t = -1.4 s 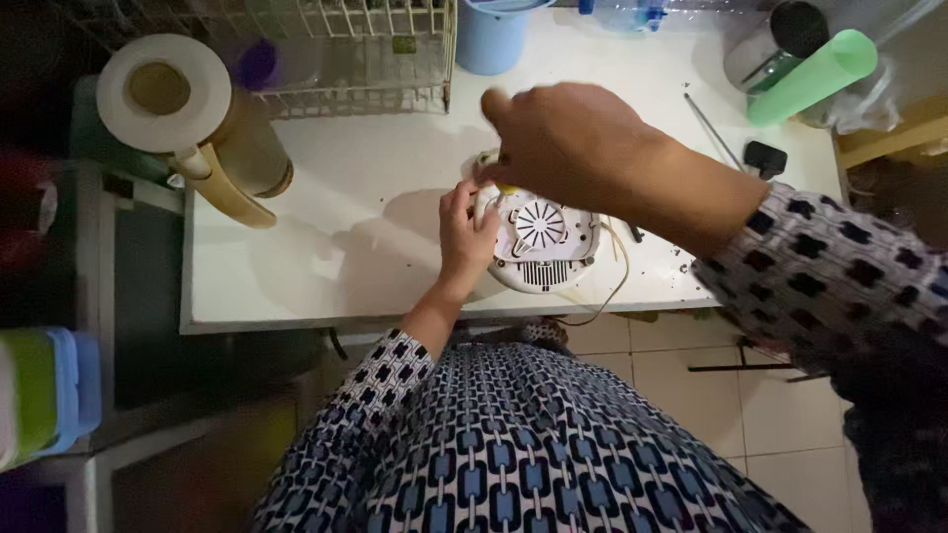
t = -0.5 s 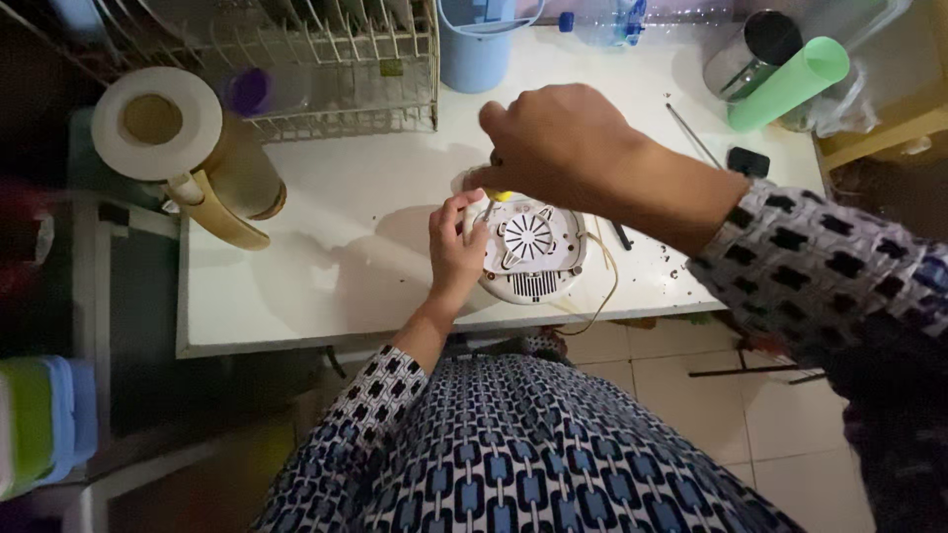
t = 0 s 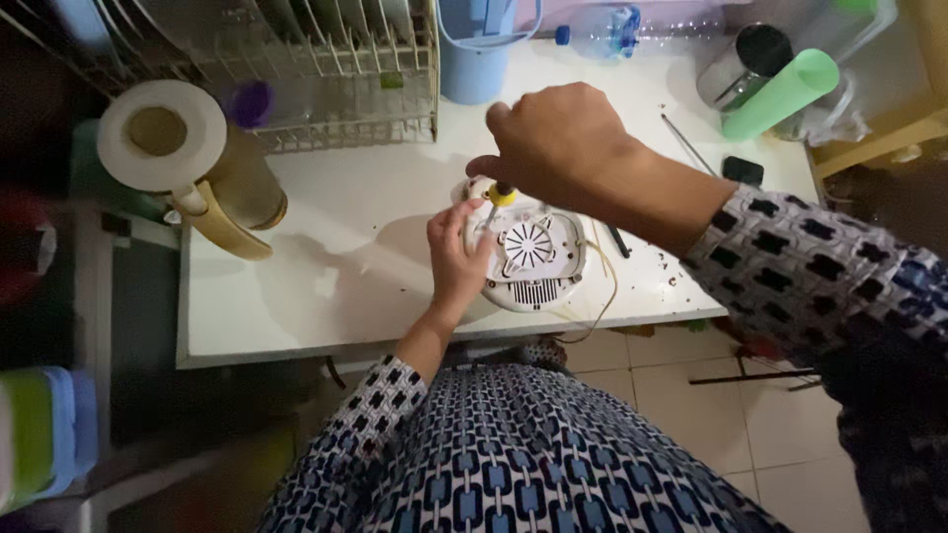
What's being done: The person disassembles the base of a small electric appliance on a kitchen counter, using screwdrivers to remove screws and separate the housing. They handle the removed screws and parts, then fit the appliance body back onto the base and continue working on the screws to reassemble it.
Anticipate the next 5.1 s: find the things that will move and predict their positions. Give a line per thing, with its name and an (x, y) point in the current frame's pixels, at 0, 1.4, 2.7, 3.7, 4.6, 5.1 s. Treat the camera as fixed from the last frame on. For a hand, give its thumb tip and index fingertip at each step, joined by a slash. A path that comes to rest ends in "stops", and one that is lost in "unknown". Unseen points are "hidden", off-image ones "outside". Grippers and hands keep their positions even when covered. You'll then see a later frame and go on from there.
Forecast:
right hand: (481, 171)/(526, 143) (487, 179)/(501, 137) (495, 206)/(505, 159) (503, 193)/(518, 155) (525, 199)/(536, 171) (510, 204)/(528, 173)

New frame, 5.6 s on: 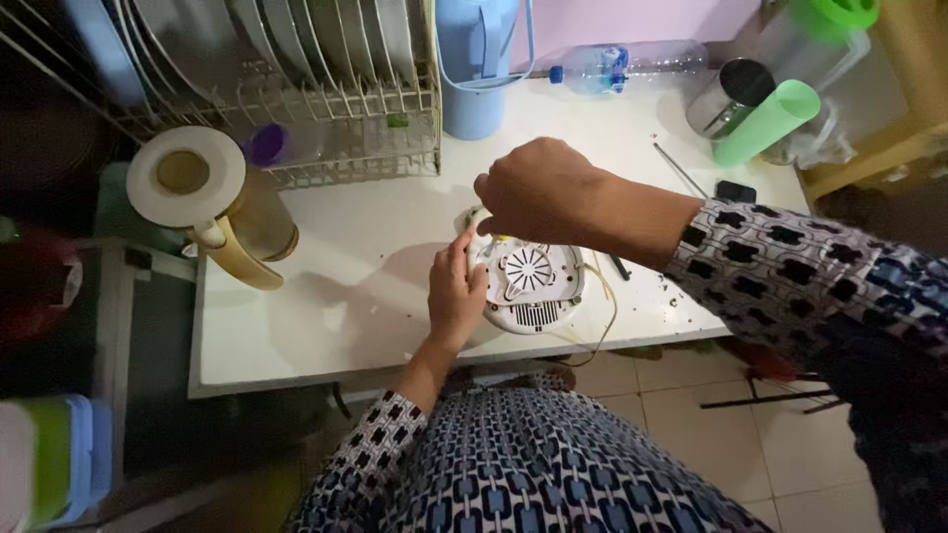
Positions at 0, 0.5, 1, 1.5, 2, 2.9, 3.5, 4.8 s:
white appliance base with cord: (524, 268) (526, 267) (528, 269) (528, 269) (521, 273) (518, 272) (514, 272) (499, 272)
yellow and black screwdriver: (501, 238) (500, 226) (498, 227) (497, 231) (754, 175) (696, 271) (691, 245) (652, 234)
left hand: (482, 264)/(472, 226) (482, 267)/(472, 225) (483, 267)/(472, 228) (483, 267)/(472, 227) (495, 269)/(471, 229) (550, 303)/(536, 262) (527, 290)/(515, 253) (533, 270)/(543, 273)
right hand: (498, 234)/(511, 199) (497, 222)/(508, 185) (508, 228)/(508, 191) (508, 224)/(509, 203) (731, 220)/(728, 200) (674, 286)/(682, 280) (662, 266)/(664, 268) (627, 250)/(621, 249)

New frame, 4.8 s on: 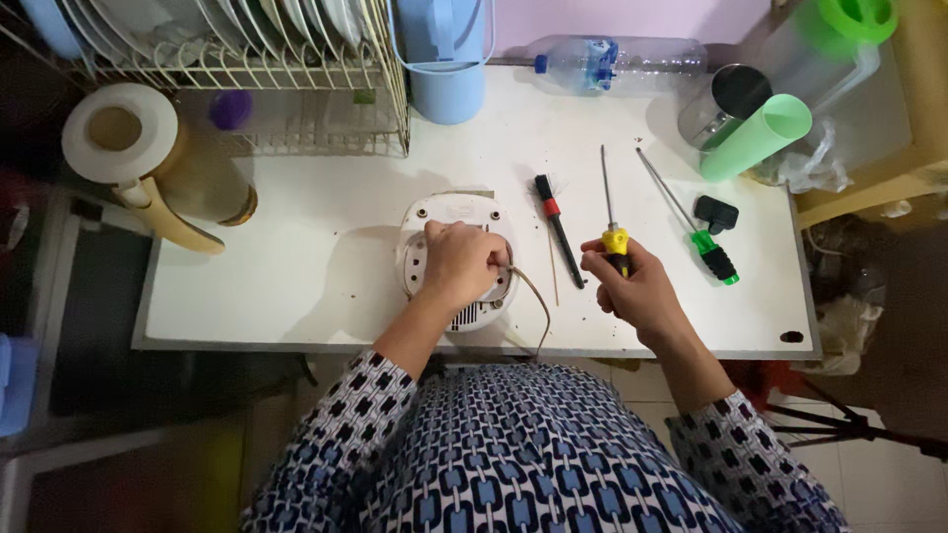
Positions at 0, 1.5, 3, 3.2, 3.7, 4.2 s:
yellow and black screwdriver: (615, 241) (642, 249) (551, 256) (547, 257) (536, 253) (520, 254)
left hand: (493, 264)/(502, 268) (494, 258)/(499, 268) (507, 278)/(502, 271) stops
right hand: (584, 256)/(583, 253) (611, 270)/(623, 253) (596, 276)/(565, 246) (585, 276)/(559, 244) (577, 261)/(548, 237) (545, 260)/(523, 233)

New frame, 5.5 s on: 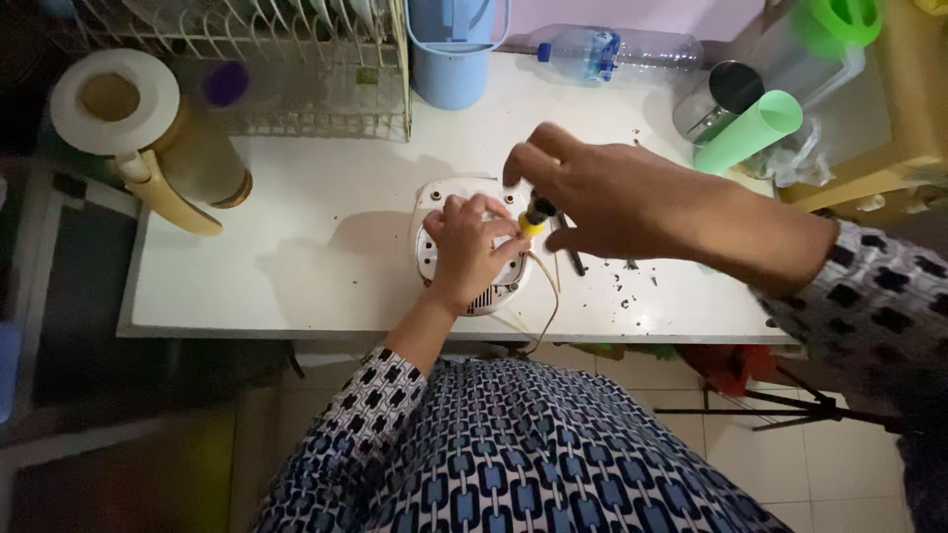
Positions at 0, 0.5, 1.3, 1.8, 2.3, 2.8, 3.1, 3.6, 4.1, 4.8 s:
right hand: (535, 248)/(512, 183) (529, 248)/(504, 174) (519, 216)/(552, 174) (525, 213)/(554, 177) (523, 233)/(552, 200) (522, 212)/(552, 177) (538, 259)/(511, 192) (518, 262)/(489, 190) (527, 253)/(498, 200) (522, 232)/(564, 192)

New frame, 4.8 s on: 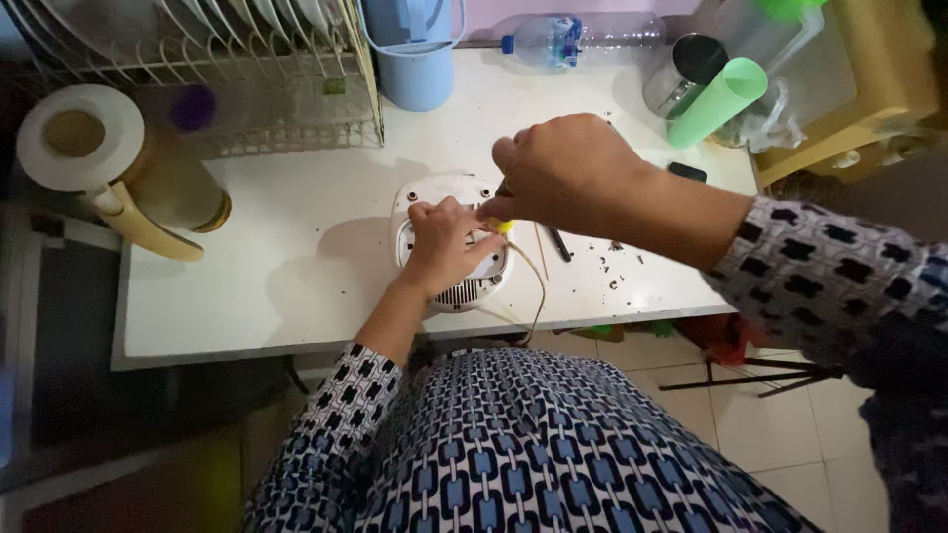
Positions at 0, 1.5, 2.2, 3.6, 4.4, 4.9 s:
right hand: (492, 218)/(531, 175) (490, 227)/(532, 183) (487, 255)/(454, 170) (486, 216)/(527, 180) (493, 223)/(500, 185) (509, 220)/(503, 180)

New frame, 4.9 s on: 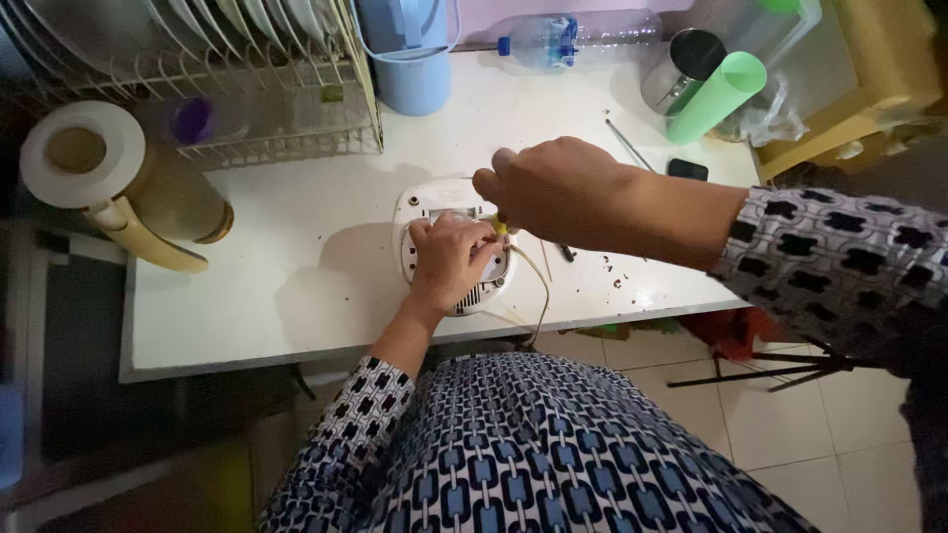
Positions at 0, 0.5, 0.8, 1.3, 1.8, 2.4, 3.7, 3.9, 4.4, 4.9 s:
white appliance base with cord: (453, 244) (457, 242) (456, 242) (447, 249) (447, 246) (450, 242) (381, 72) (371, 3) outside (400, 46)
yellow and black screwdriver: (501, 225) (508, 207) (514, 194) (684, 235) (649, 247) (643, 241) (555, 34) outside outside outside
left hand: (501, 246)/(496, 240) (474, 246)/(484, 218) (471, 239)/(485, 212) (472, 259)/(486, 259) (426, 265)/(433, 238) (408, 270)/(366, 238) (238, 100)/(235, 31) (176, 44)/outside (226, 26)/outside (333, 154)/(339, 88)
right hand: (516, 220)/(507, 180) (490, 229)/(510, 189) (544, 195)/(565, 137) (656, 256)/(666, 248) (629, 254)/(645, 256) (605, 250)/(600, 245) (510, 64)/(501, 56) outside outside outside

